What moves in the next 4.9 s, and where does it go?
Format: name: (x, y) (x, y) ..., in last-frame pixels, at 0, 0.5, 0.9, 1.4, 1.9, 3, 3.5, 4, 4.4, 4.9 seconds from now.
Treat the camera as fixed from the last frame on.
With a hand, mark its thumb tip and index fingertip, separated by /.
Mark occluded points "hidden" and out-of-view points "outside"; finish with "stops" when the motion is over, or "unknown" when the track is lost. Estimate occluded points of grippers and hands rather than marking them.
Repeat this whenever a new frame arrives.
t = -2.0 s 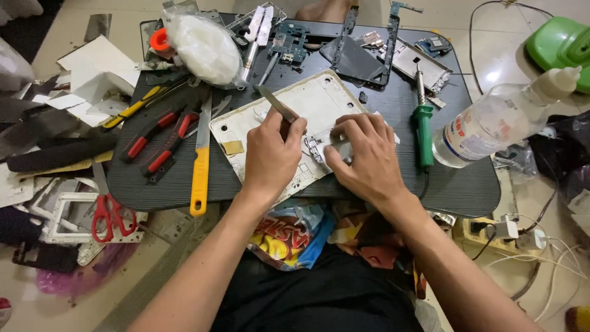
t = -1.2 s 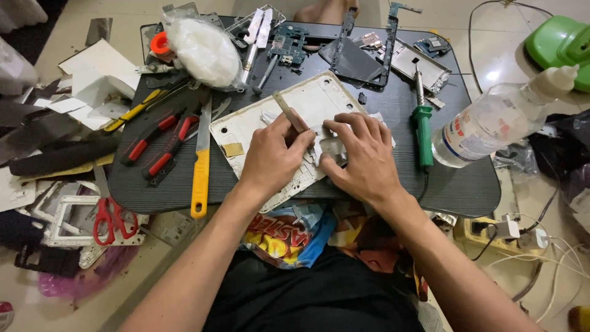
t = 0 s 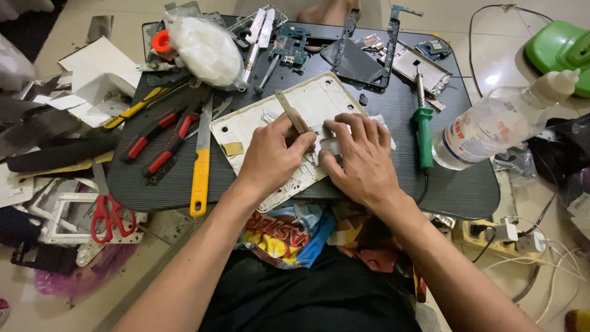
right hand: (323, 150)/(327, 124) (322, 148)/(327, 122) (322, 149)/(327, 123) (321, 149)/(326, 124) (324, 147)/(327, 121) (321, 163)/(324, 119) stops

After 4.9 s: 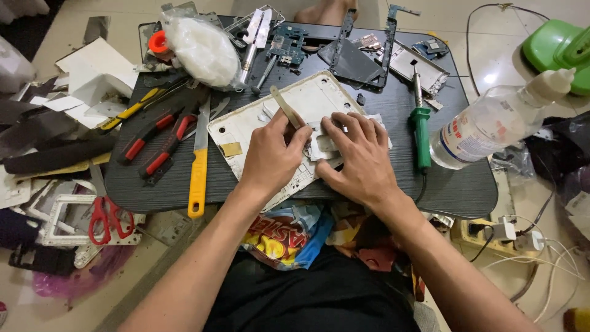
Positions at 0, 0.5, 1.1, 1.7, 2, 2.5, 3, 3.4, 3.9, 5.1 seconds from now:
flat metal pry tool: (289, 110) (287, 111) (287, 109) (286, 109) (285, 108) (290, 112) (291, 113) (289, 110) (271, 100) (285, 108)
silver phone midframe: (346, 139) (348, 135) (348, 135) (347, 134) (347, 133) (348, 135) (348, 134) (347, 134) (348, 140) (350, 123)
left hand: (311, 128)/(307, 134) (308, 127)/(307, 134) (309, 127)/(308, 136) (309, 128)/(307, 136) (308, 126)/(306, 132) (310, 129)/(309, 135) (314, 126)/(309, 135) (310, 125)/(307, 135) (302, 114)/(300, 121) (311, 119)/(309, 130)
right hand: (319, 163)/(323, 120) (321, 154)/(330, 119) (319, 151)/(329, 122) (320, 152)/(330, 121) (318, 151)/(329, 122) (320, 153)/(328, 122) (319, 151)/(328, 121) (318, 152)/(326, 122) (329, 162)/(328, 125) (346, 150)/(382, 113)

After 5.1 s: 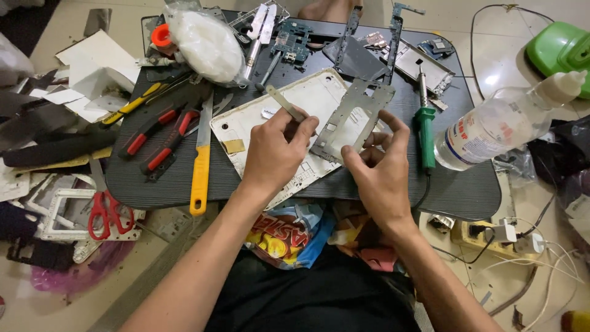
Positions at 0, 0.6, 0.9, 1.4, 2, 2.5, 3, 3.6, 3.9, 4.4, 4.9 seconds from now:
flat metal pry tool: (289, 106) (279, 118) (290, 122) (300, 134) (313, 142) (323, 145) (324, 144) (322, 150) stops
silver phone midframe: (353, 122) (343, 135) (333, 127) stops
left hand: (315, 118)/(312, 129) (311, 123)/(305, 126) (320, 132)/(312, 133) (325, 140)/(319, 144) (327, 144)/(323, 146) (331, 142)/(326, 146) (335, 139)/(328, 145) (334, 143)/(326, 148) (334, 144)/(326, 150) (337, 142)/(328, 147) (335, 145)/(331, 145)
right hand: (349, 149)/(386, 113) (368, 137)/(365, 123) (357, 125)/(353, 110) (330, 153)/(351, 112) (332, 152)/(354, 110) (336, 154)/(353, 111) stops

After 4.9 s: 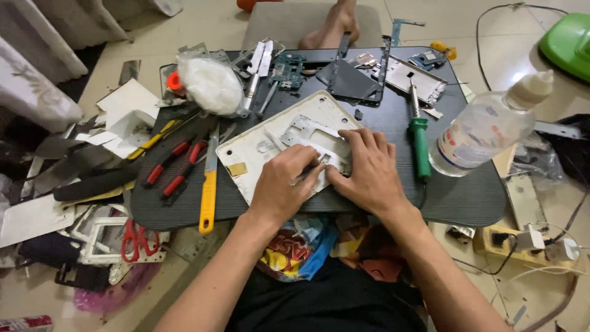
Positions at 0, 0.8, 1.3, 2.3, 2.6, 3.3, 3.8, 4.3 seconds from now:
flat metal pry tool: (308, 172) (308, 177) (309, 174) (309, 173) (311, 173) (309, 173) (309, 172) (301, 159)

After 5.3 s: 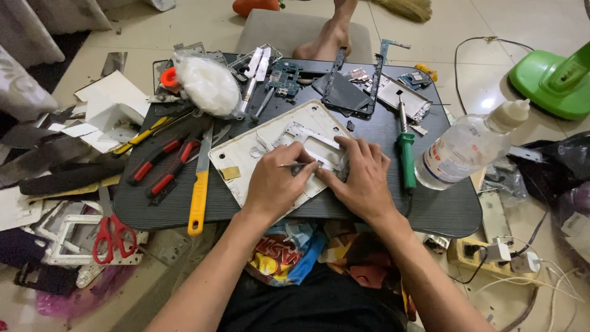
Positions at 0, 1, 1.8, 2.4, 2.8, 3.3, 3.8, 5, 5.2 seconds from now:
flat metal pry tool: (297, 165) (294, 158) (294, 157) (294, 157) (286, 163) (292, 159) (291, 157) (293, 147) (302, 130)
left hand: (316, 166)/(310, 167) (316, 159)/(309, 159) (318, 156)/(309, 158) (321, 160)/(312, 161) (317, 153)/(307, 153) (318, 163)/(311, 164) (318, 162)/(309, 161) (317, 160)/(309, 160) (318, 153)/(309, 155)

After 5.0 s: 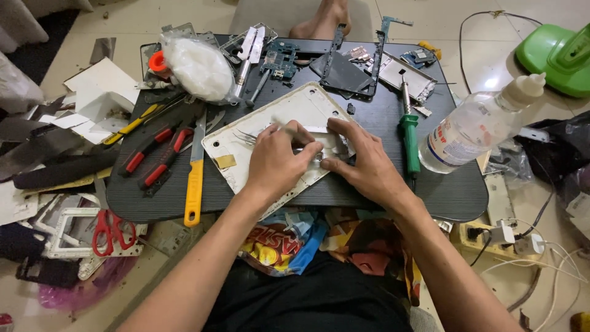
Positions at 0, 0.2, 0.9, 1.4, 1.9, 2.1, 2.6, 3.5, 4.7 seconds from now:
flat metal pry tool: (291, 132) (301, 114) (315, 111) (309, 111) (309, 108) (311, 112) stops
left hand: (317, 145)/(309, 145) (318, 138)/(309, 140) (324, 139)/(321, 139) (325, 134)/(320, 136) (322, 133)/(318, 135) (324, 137)/(319, 140) (326, 142)/(318, 145) (325, 141)/(321, 139) (325, 140)/(322, 140)

